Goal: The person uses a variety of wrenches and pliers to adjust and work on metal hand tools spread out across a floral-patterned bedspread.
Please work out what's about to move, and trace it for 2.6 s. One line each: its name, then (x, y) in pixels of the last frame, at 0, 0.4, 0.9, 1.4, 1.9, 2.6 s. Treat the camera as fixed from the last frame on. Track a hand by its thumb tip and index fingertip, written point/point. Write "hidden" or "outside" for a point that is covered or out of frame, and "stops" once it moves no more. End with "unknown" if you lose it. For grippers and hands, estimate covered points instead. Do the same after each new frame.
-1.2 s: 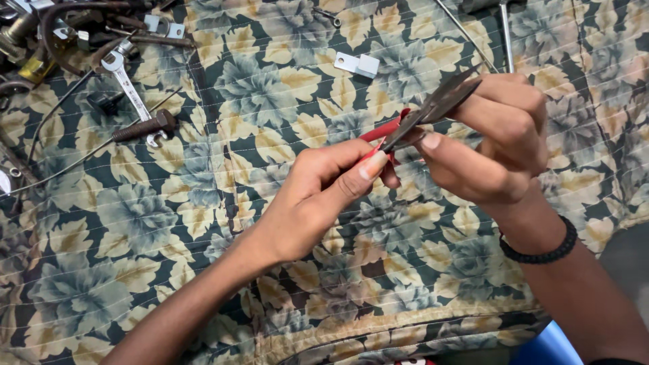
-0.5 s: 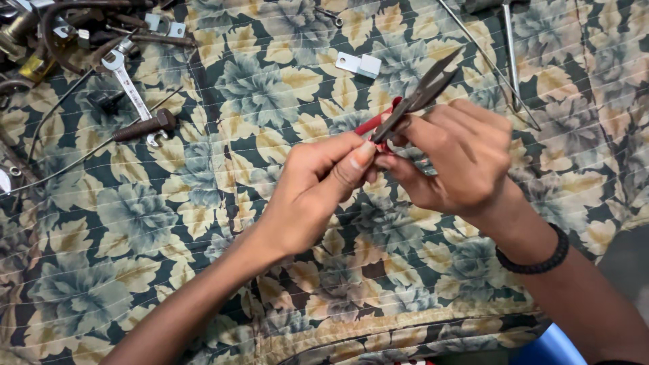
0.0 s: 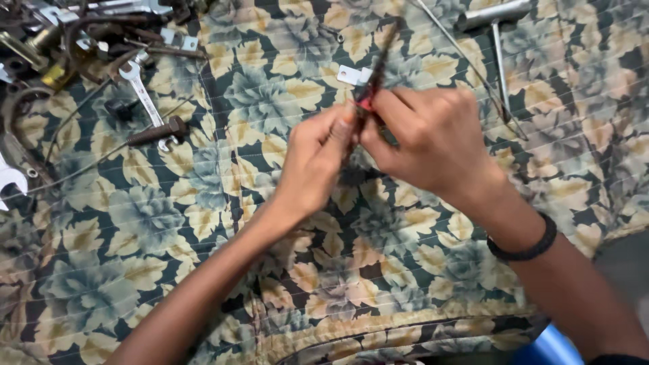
red-handled metal snips: (368, 93) (345, 64) (310, 57) (331, 66) (342, 80) (342, 77)
left hand: (348, 110)/(359, 142) (319, 97)/(339, 135) (294, 80)/(313, 113) (308, 82)/(318, 112) (323, 94)/(320, 132) (322, 107)/(337, 118)
right hand: (366, 119)/(384, 118) (359, 113)/(369, 97) (313, 99)/(331, 89) (330, 98)/(361, 104) (338, 125)/(363, 125) (375, 72)/(375, 69)

